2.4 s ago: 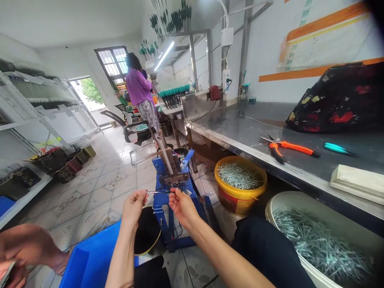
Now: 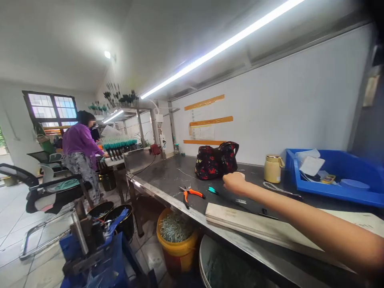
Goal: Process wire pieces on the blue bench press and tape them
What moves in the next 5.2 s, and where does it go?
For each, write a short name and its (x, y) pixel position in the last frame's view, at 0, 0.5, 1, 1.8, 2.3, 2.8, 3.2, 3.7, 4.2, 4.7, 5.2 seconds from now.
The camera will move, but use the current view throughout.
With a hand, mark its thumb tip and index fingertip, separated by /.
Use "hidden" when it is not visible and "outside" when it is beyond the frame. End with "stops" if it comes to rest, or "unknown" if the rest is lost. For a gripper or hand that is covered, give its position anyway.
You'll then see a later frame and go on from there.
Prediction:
white tape roll: hidden (236, 173) (195, 183) outside outside outside outside outside outside outside hidden
small piece of white tape: hidden hidden hidden hidden hidden hidden hidden hidden outside (153, 254) (109, 260)
right hand: (223, 184)/(223, 185) (243, 176)/(243, 172) (204, 194)/(201, 190) outside outside outside outside outside outside (150, 254)/(152, 251) (111, 261)/(113, 260)

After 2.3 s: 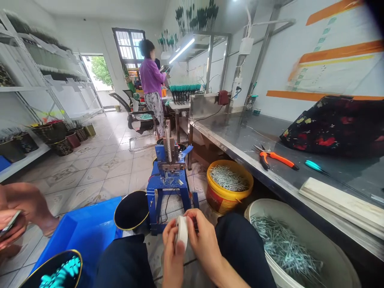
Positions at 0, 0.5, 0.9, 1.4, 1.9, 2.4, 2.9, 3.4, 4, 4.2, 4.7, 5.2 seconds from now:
white tape roll: (182, 232) (188, 217) (190, 218) (184, 210) (187, 209) (161, 198) hidden hidden hidden hidden hidden hidden
small piece of white tape: hidden hidden hidden hidden (196, 203) (226, 187) (184, 172) (185, 170) hidden hidden hidden hidden
left hand: (179, 231)/(180, 225) (193, 221)/(190, 225) (193, 217)/(190, 211) (188, 206)/(188, 206) (191, 205)/(191, 207) (161, 191)/(157, 191) (178, 184)/(181, 175) (183, 182)/(187, 172) (184, 179)/(185, 167) stops
right hand: (190, 218)/(186, 219) (198, 210)/(198, 202) (202, 211)/(199, 212) (199, 205)/(195, 205) (203, 200)/(201, 202) (224, 186)/(224, 185) (186, 173)/(186, 174) (185, 171)/(186, 171) (185, 170)/(186, 171) (185, 170)/(186, 170) (185, 167)/(185, 167) (187, 166)/(187, 162)

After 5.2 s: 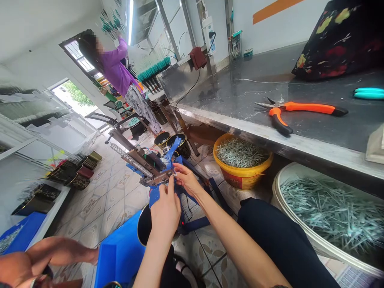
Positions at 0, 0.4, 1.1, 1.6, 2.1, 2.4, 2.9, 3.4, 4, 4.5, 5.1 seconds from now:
white tape roll: hidden hidden (178, 273) (181, 272) (182, 268) (183, 268) (182, 271) (180, 274) (179, 276) (181, 275) (168, 261)
left hand: (175, 193)/(171, 178) (176, 193)/(172, 177) (167, 252)/(163, 229) (168, 248)/(166, 233) (169, 247)/(169, 235) (171, 248)/(170, 236) (169, 251)/(169, 238) (168, 255)/(167, 240) (166, 257)/(165, 241) (166, 254)/(167, 240) (164, 256)/(165, 243)
right hand: (175, 174)/(174, 168) (176, 174)/(173, 172) (171, 178)/(172, 176) (172, 176)/(171, 175) (172, 179)/(172, 178) (169, 179)/(172, 178) (171, 183)/(172, 179) (172, 180)/(173, 180) (170, 185)/(171, 180) (166, 183)/(169, 181) (180, 241)/(181, 233)

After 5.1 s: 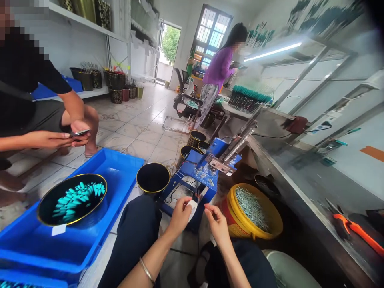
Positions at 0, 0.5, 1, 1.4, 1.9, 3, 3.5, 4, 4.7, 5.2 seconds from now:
white tape roll: (191, 210) (190, 198) (198, 206) (196, 207) (197, 206) (258, 219) outside outside hidden hidden
small piece of white tape: hidden hidden hidden hidden hidden (327, 252) hidden hidden (199, 189) (211, 177)
left hand: (190, 205)/(192, 199) (190, 205)/(192, 191) (200, 208)/(197, 197) (202, 206)/(200, 205) (202, 201)/(199, 202) (255, 210)/(242, 205) outside outside (200, 190)/(198, 193) (201, 172)/(199, 166)
right hand: (206, 209)/(204, 205) (201, 204)/(193, 189) (207, 203)/(202, 203) (207, 208)/(202, 208) (208, 202)/(203, 203) (342, 260)/(325, 256) (283, 243)/(270, 238) unknown

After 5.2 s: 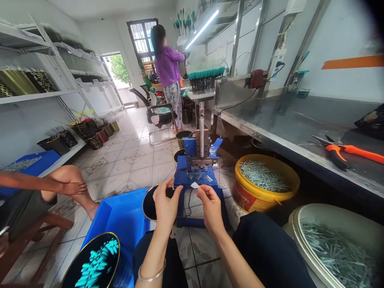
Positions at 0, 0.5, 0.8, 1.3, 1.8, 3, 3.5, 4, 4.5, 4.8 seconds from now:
small piece of white tape: (194, 186) (190, 172) (191, 169) (191, 167) (192, 167) hidden hidden hidden (189, 166) (190, 166)
left hand: (181, 187)/(177, 182) (186, 172)/(186, 171) (188, 170)/(188, 170) (189, 167)/(190, 167) (189, 167)/(191, 167) (191, 165)/(190, 165) stops
right hand: (199, 189)/(199, 189) (193, 175)/(194, 175) (193, 172)/(194, 172) (193, 169)/(195, 169) (194, 168)/(196, 168) (194, 168)/(195, 167) (194, 167)/(196, 167) stops

